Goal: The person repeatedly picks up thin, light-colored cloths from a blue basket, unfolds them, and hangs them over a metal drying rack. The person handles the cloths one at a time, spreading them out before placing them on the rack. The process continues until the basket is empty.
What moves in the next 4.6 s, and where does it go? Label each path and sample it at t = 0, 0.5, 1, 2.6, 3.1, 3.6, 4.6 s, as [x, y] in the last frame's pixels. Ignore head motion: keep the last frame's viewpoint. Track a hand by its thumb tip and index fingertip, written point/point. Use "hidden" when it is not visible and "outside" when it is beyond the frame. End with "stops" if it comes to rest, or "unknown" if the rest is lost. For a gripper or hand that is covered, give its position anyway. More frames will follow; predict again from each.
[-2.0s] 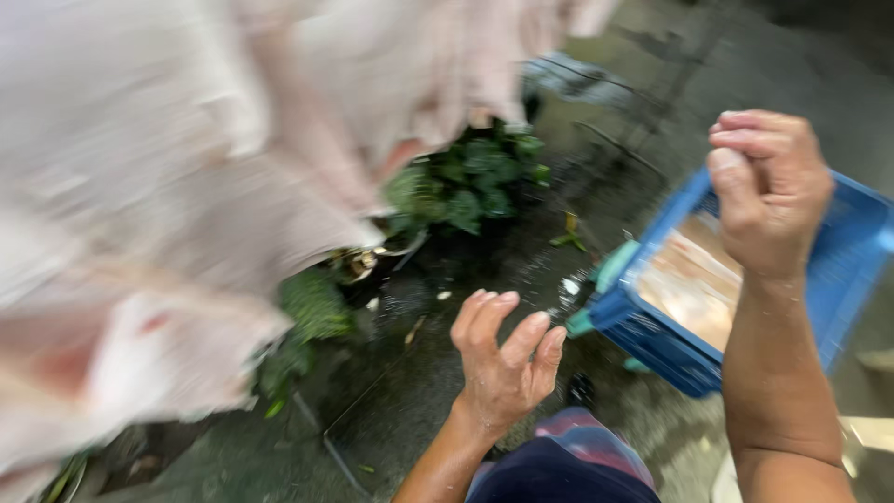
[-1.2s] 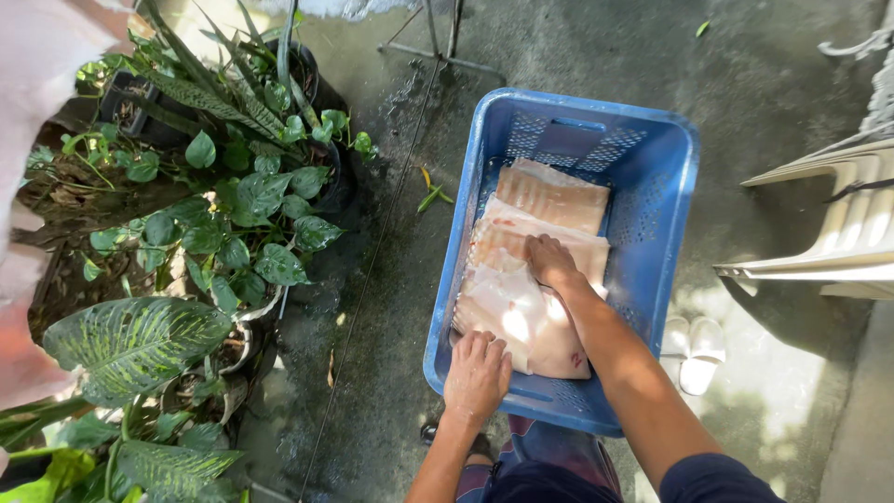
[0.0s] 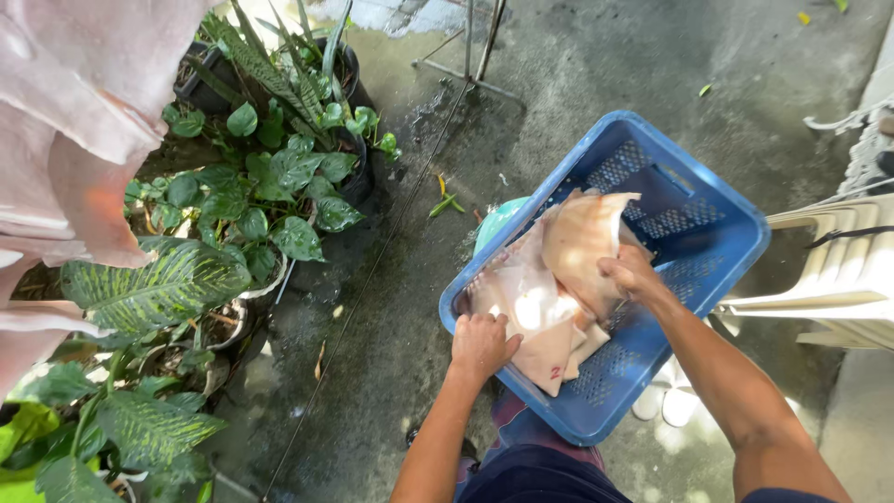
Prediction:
blue plastic basket: [608, 272] [540, 332] stops
broad pale pork skin sheet: [587, 249] [607, 316] outside hidden hidden hidden hidden
left hand: [521, 340]/[502, 323] [592, 364]/[514, 297] outside/[356, 497] unknown
right hand: [601, 267]/[601, 271] [568, 338]/[568, 298] [373, 424]/[348, 293] unknown

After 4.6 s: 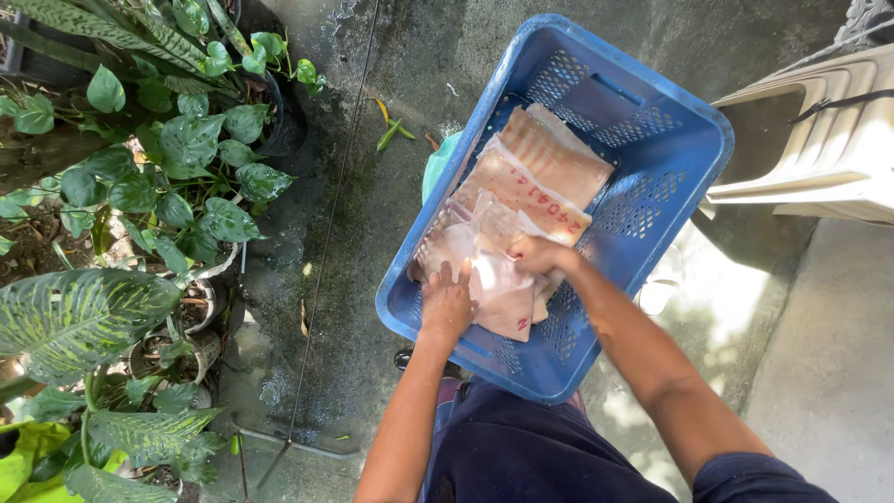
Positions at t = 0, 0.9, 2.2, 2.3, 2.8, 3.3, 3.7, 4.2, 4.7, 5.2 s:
ribbed pale pork skin sheet: [556, 154] [556, 154] [556, 154] [556, 154] [556, 154] [556, 154] [556, 154] [556, 154] [522, 183] [524, 174]
left hand: [473, 309]/[463, 266] [499, 298]/[479, 263] outside outside unknown
right hand: [517, 265]/[513, 259] [529, 217]/[534, 213] unknown

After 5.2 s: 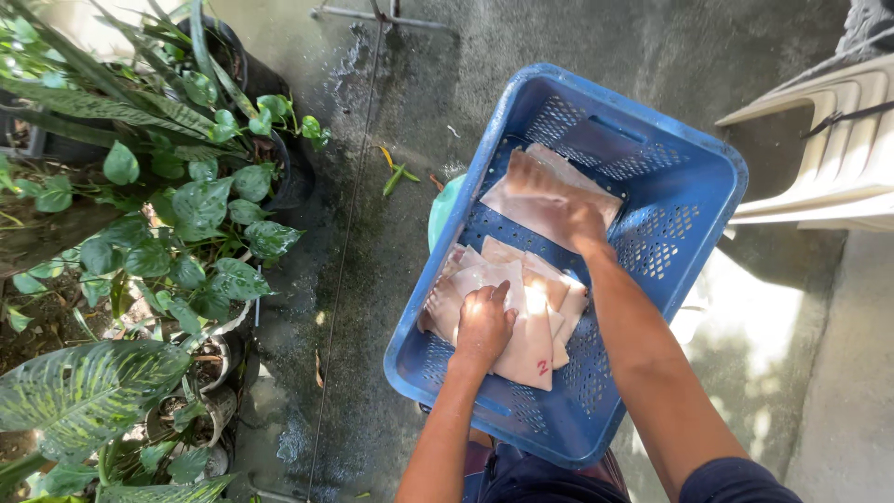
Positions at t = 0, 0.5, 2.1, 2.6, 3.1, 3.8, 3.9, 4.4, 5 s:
ribbed pale pork skin sheet: [548, 198] [543, 279] outside stops
pointed pork skin sheet with red mark: [503, 319] [503, 319] [503, 319] [512, 295] [498, 296] [554, 164] [554, 164] [554, 164] [571, 155]
small square pork skin piece: hidden hidden hidden hidden hidden [505, 295] [505, 295] [510, 273] [525, 206]
left hand: [514, 314]/[504, 281] [474, 350]/[387, 286] outside [483, 344]/[479, 321] [471, 313]/[440, 269] [477, 323]/[451, 261] [474, 320]/[455, 262] [504, 289]/[496, 265] [520, 255]/[498, 207]
right hand: [564, 199]/[567, 197] [613, 329]/[596, 268] outside [512, 287]/[534, 239] [509, 287]/[514, 276] [550, 221]/[570, 198] [525, 253]/[535, 235] [520, 280]/[506, 246] [603, 145]/[612, 142]

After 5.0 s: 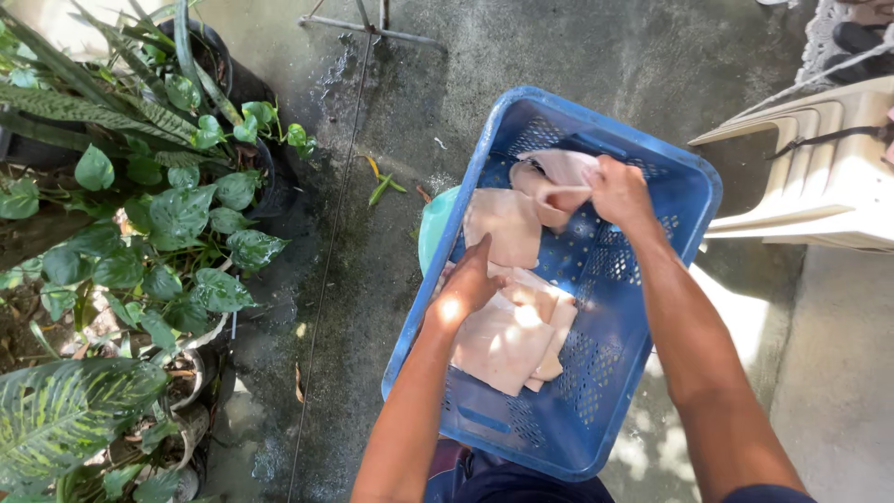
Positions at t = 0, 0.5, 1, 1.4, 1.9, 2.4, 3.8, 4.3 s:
pointed pork skin sheet with red mark: [556, 182] [701, 189] [720, 291] outside hidden hidden hidden hidden
rectangular pale pork skin sheet: [500, 347] [500, 347] [500, 347] hidden hidden hidden [481, 358] [459, 373]
left hand: [506, 282]/[484, 232] [549, 266]/[513, 200] [551, 319]/[517, 204] [269, 479]/[259, 456] outside unknown
right hand: [588, 172]/[596, 170] [774, 191]/[750, 168] outside unknown

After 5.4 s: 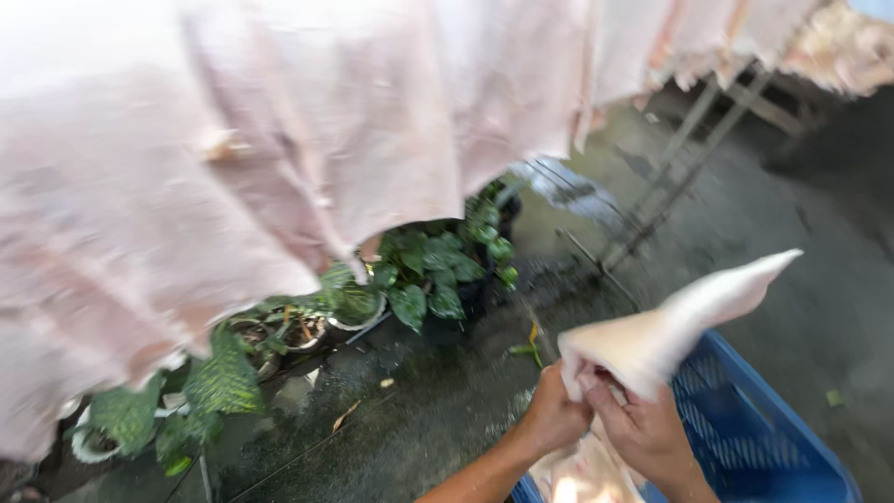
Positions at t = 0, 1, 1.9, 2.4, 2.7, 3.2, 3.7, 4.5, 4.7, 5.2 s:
rectangular pale pork skin sheet: [670, 328] [8, 98] outside outside stops
pork skin piece stamped 240007: outside outside outside outside outside outside [645, 490] [745, 389] stops
large pink pork skin sheet: hidden hidden hidden hidden hidden hidden [597, 486] [597, 486] [605, 487] [654, 458]
left hand: [604, 388]/[599, 346] [44, 373]/[48, 332] outside [170, 316]/[88, 317] [495, 372]/[491, 355] [564, 491]/[568, 476] [579, 482]/[579, 447] [629, 442]/[622, 406] [603, 456]/[598, 431] [606, 460]/[596, 428]
right hand: [595, 376]/[598, 354] outside outside [367, 173]/[350, 134] [638, 319]/[637, 315] outside/[579, 481] outside [641, 477]/[666, 469] [572, 494]/[611, 466] [656, 476]/[657, 458]

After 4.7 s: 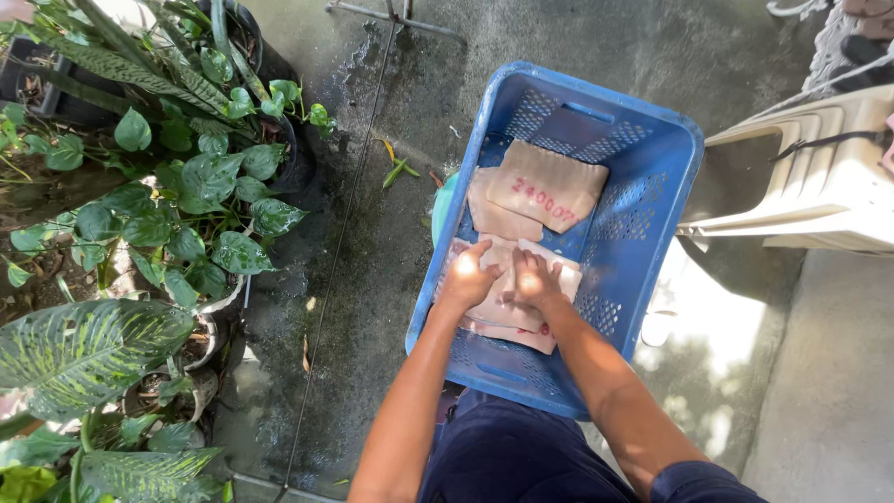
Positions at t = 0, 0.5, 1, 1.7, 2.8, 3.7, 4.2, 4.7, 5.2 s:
large pink pork skin sheet: [520, 286] [536, 254] [555, 270] [555, 183] [535, 234] hidden hidden hidden hidden
left hand: [501, 267]/[487, 242] [502, 279]/[480, 248] [586, 295]/[574, 259] [532, 254]/[491, 207] [512, 275]/[469, 208] outside unknown
right hand: [503, 297]/[521, 246] [550, 258]/[544, 235] [534, 318]/[531, 247] [562, 216]/[582, 189] [575, 254]/[558, 221] unknown

